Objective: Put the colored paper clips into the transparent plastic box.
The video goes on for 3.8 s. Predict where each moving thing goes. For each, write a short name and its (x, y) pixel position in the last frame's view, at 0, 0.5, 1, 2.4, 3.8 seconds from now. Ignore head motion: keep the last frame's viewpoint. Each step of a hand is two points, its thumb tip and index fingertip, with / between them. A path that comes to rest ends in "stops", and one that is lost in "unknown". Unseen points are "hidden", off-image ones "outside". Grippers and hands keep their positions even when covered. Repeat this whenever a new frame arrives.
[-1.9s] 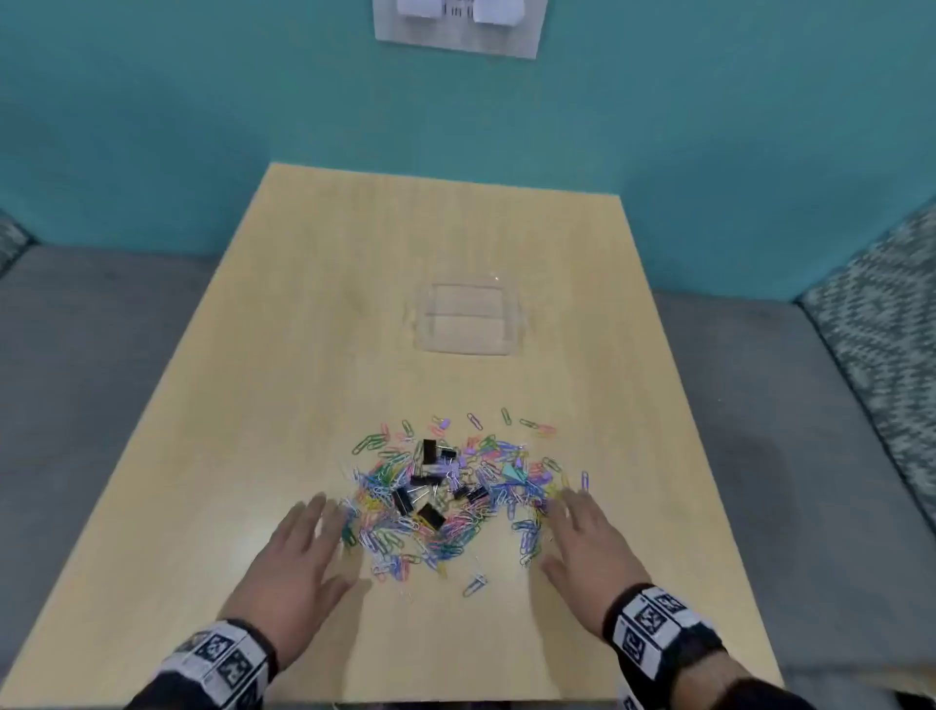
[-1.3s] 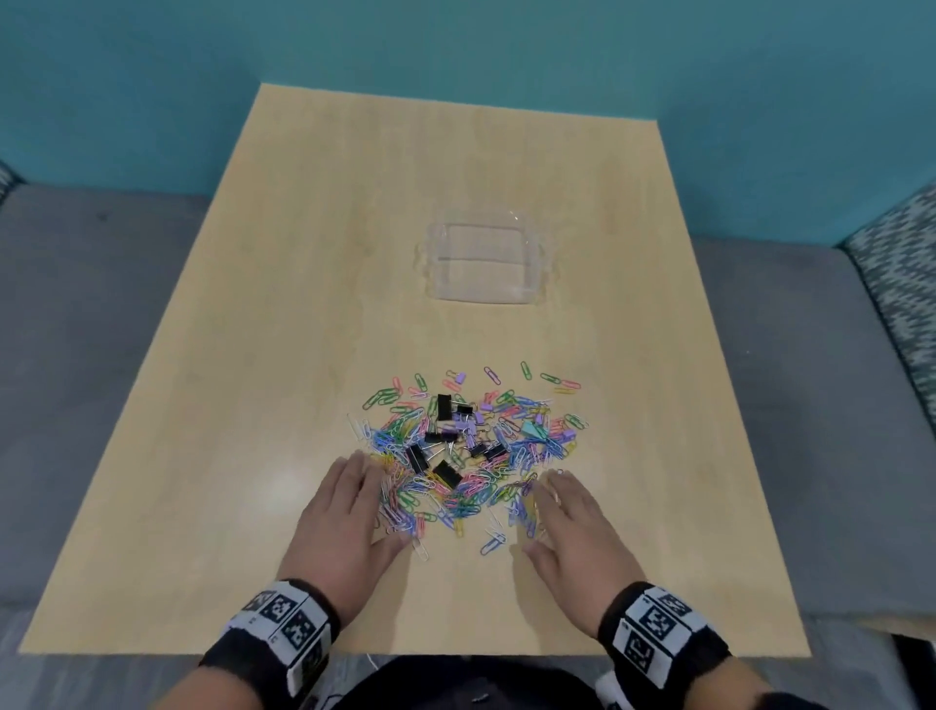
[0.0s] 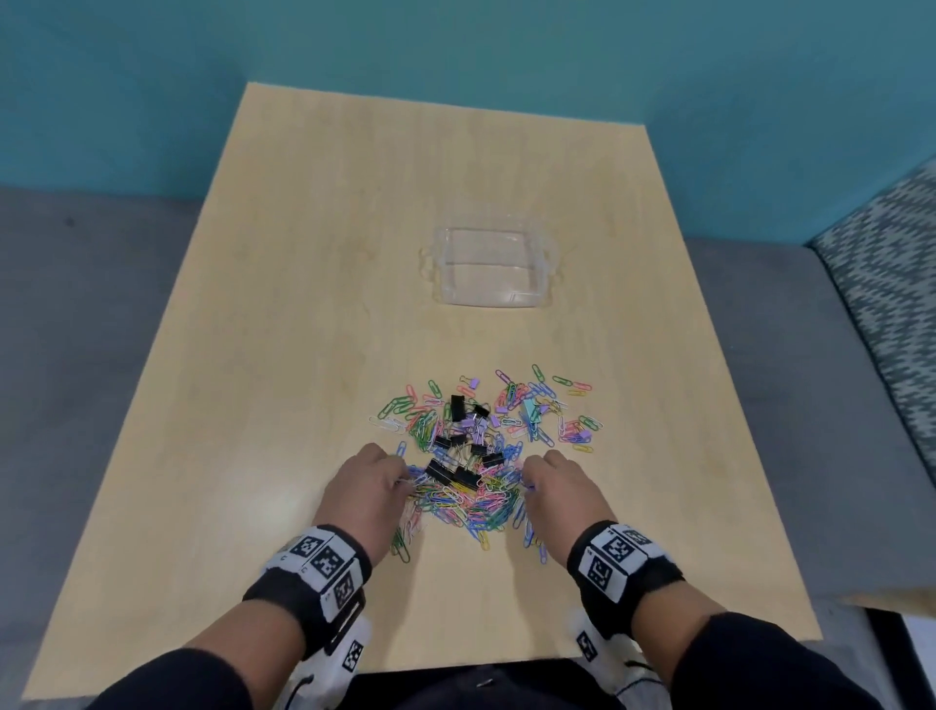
pile of colored paper clips: (471, 468) (472, 474) (472, 474) (472, 474) (480, 451)
left hand: (407, 477)/(406, 482) (388, 470)/(381, 474) (448, 270)/(447, 268) (393, 477)/(375, 458) (418, 491)/(419, 484)
right hand: (540, 494)/(529, 486) (565, 483)/(566, 477) (544, 285)/(556, 271) (590, 478)/(604, 431) (558, 511)/(509, 476)

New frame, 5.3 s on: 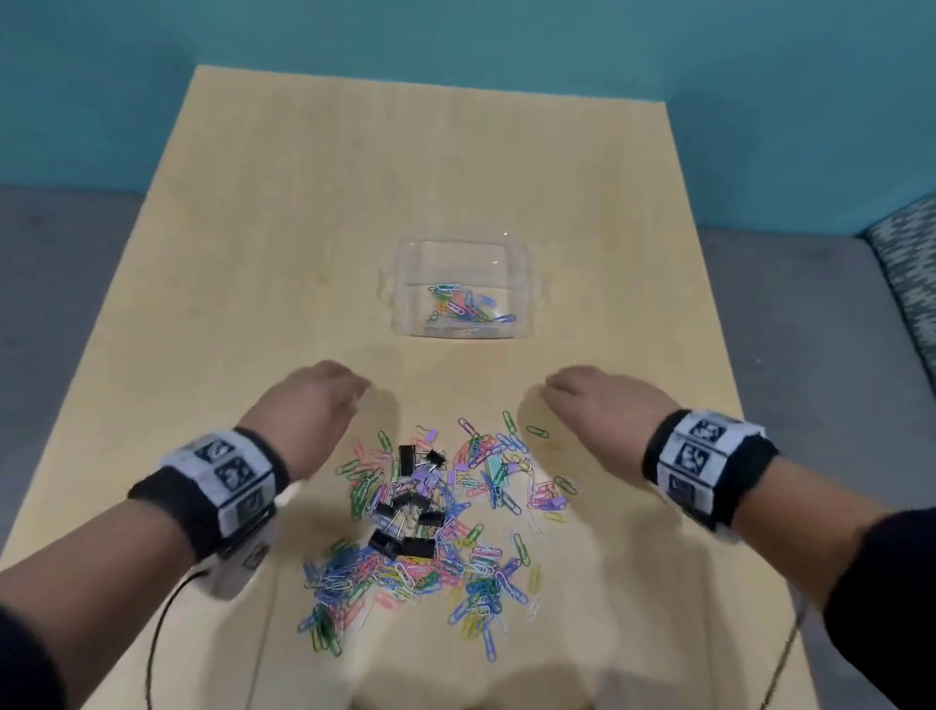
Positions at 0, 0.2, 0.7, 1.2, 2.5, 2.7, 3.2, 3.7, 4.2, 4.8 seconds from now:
pile of colored paper clips: (427, 542) (433, 541) (424, 544) (427, 545) (395, 560) (405, 567) (391, 561) (401, 562) (410, 571) (393, 581)
teal binder clip: (496, 468) (496, 468) (500, 476) hidden (493, 636) stops
left hand: (350, 400)/(367, 384) (349, 469)/(382, 431) (365, 465)/(383, 429) (340, 466)/(351, 430) (271, 642)/(297, 576) (265, 654)/(292, 582) (266, 660)/(284, 605) (354, 470)/(379, 418) (338, 539)/(365, 490) (320, 599)/(337, 544)
right hand: (592, 417)/(546, 393) (582, 460)/(522, 427) (567, 474)/(504, 428) (470, 498)/(458, 443) (431, 617)/(460, 562) (498, 463)/(532, 411) (444, 531)/(485, 501) (449, 629)/(465, 594) (469, 661)/(474, 608) (448, 642)/(456, 572)

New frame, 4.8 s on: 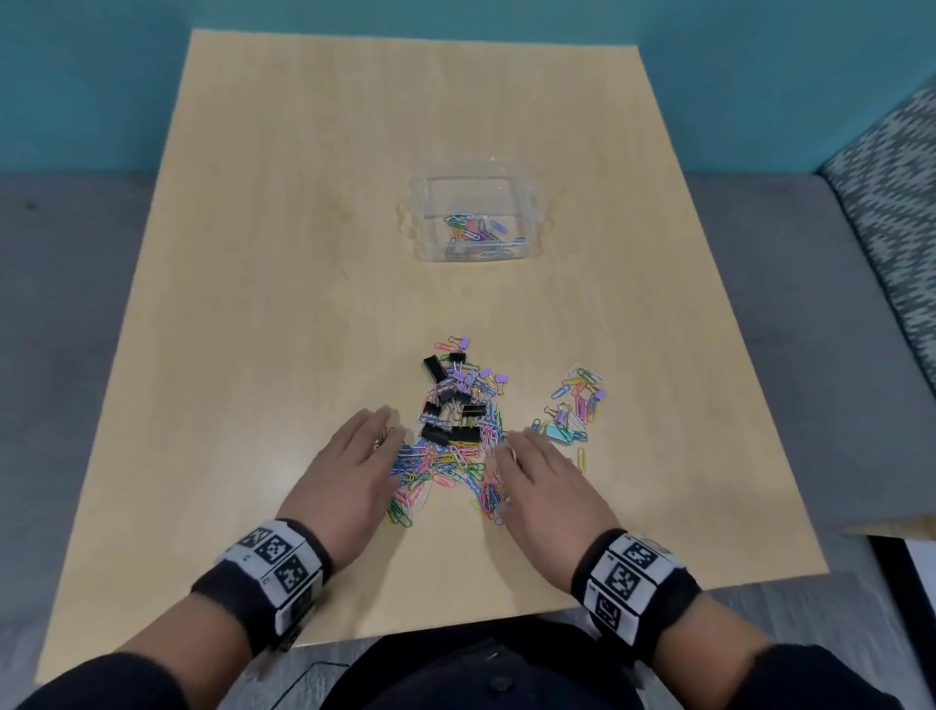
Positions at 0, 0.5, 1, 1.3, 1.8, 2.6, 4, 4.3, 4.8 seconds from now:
pile of colored paper clips: (450, 457) (468, 470) (473, 467) (464, 464) (465, 449) (476, 462) (467, 469) stops
left hand: (389, 475)/(394, 436) (382, 523)/(366, 469) (421, 523)/(405, 461) (431, 550)/(424, 458) (419, 509)/(453, 457) (427, 453)/(436, 456) (389, 587)/(389, 566) (399, 547)/(392, 478) (448, 533)/(447, 458)
right hand: (503, 503)/(502, 450) (562, 523)/(570, 472) (535, 521)/(547, 465) (499, 529)/(500, 450) (516, 493)/(493, 462) (532, 445)/(522, 451) (563, 577)/(555, 561) (537, 540)/(518, 493) (502, 515)/(479, 447)

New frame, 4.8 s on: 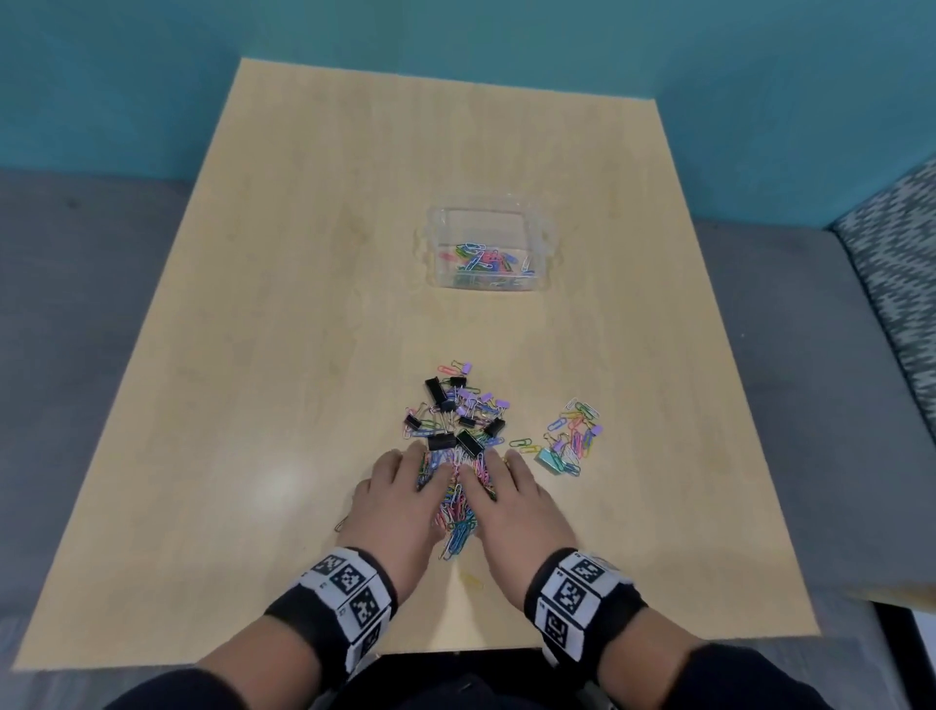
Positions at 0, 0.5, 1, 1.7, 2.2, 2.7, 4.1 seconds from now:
left hand: (434, 556)/(440, 480) (382, 531)/(417, 516) (404, 517)/(421, 505) (474, 228)/(483, 222) (402, 349)/(403, 337) (376, 484)/(380, 461) (369, 541)/(373, 516)
right hand: (488, 543)/(472, 472) (530, 513)/(502, 498) (537, 489)/(503, 483) (523, 235)/(529, 224) (620, 405)/(576, 384) (579, 468)/(572, 429) (562, 533)/(582, 510)

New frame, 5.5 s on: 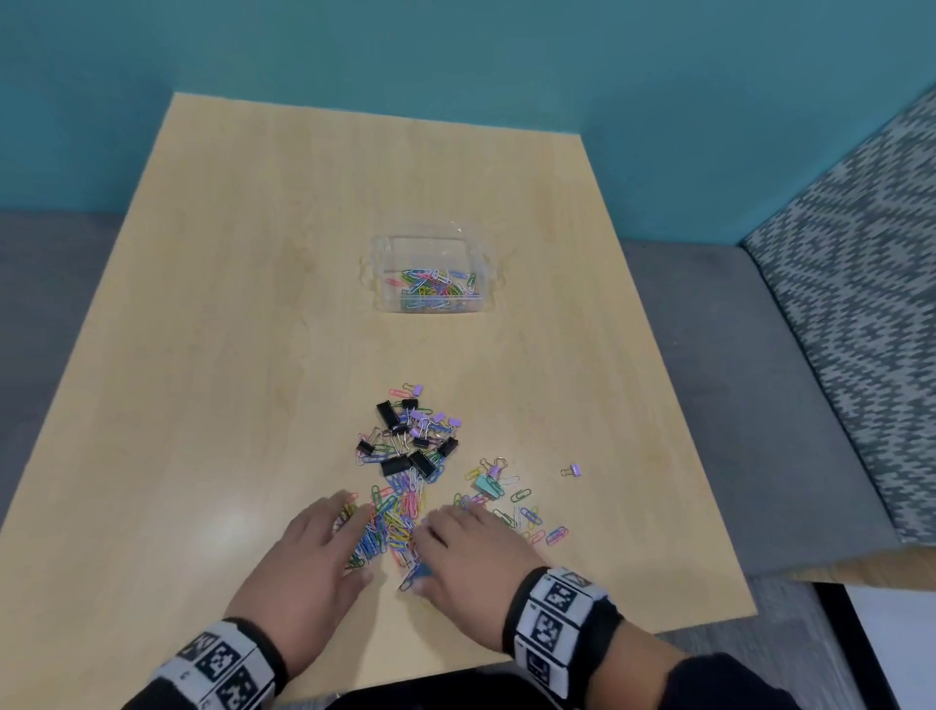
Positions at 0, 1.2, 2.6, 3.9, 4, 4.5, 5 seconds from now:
pile of colored paper clips: (395, 520) (432, 533) (433, 528) (421, 509) (422, 509) (421, 515) (421, 524)
small bunch of paper clips: hidden hidden hidden hidden hidden (387, 492) (394, 352)
small bunch of paper clips: hidden hidden hidden hidden hidden (448, 482) (450, 359)
teal binder clip: (487, 486) (477, 476) (526, 471) stops
left hand: (363, 576)/(362, 523) (399, 568)/(394, 516) (396, 572)/(395, 513) (363, 559)/(392, 533) (354, 566)/(385, 539) (381, 509)/(386, 515) (397, 349)/(395, 346)
right hand: (416, 579)/(427, 532) (487, 549)/(485, 500) (472, 520)/(478, 472) (480, 562)/(451, 533) (481, 543)/(449, 519) (477, 495)/(457, 500) (453, 368)/(453, 351)

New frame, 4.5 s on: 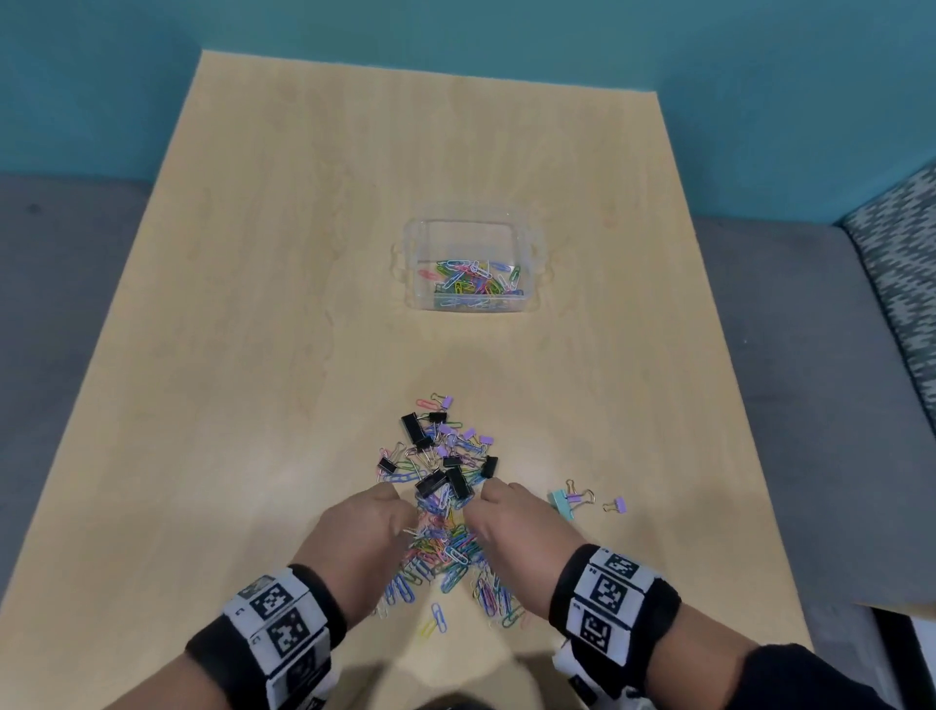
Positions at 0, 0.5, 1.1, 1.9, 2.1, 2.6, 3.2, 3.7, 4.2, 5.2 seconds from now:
small bunch of paper clips: (407, 521) (420, 371) hidden hidden hidden hidden hidden hidden hidden hidden
small bunch of paper clips: (474, 515) (483, 381) hidden hidden hidden hidden hidden hidden hidden hidden
small bunch of paper clips: hidden hidden hidden hidden hidden hidden hidden (418, 521) (430, 425) hidden
small bunch of paper clips: hidden hidden hidden hidden hidden hidden hidden (457, 519) (493, 429) hidden
left hand: (399, 543)/(405, 546) (424, 366)/(421, 363) (400, 316)/(402, 303) outside/(398, 696) (414, 635)/(428, 612) (391, 623)/(391, 530) (389, 552)/(417, 545) (409, 519)/(422, 521) (425, 432)/(430, 422) (373, 511)/(367, 487)
right hand: (506, 532)/(483, 538) (487, 389)/(488, 373) (532, 338)/(518, 329) outside/(518, 695) (474, 661)/(460, 629) (459, 604)/(472, 520) (485, 568)/(459, 536) (480, 528)/(471, 527) (492, 445)/(499, 441) (539, 510)/(515, 447)

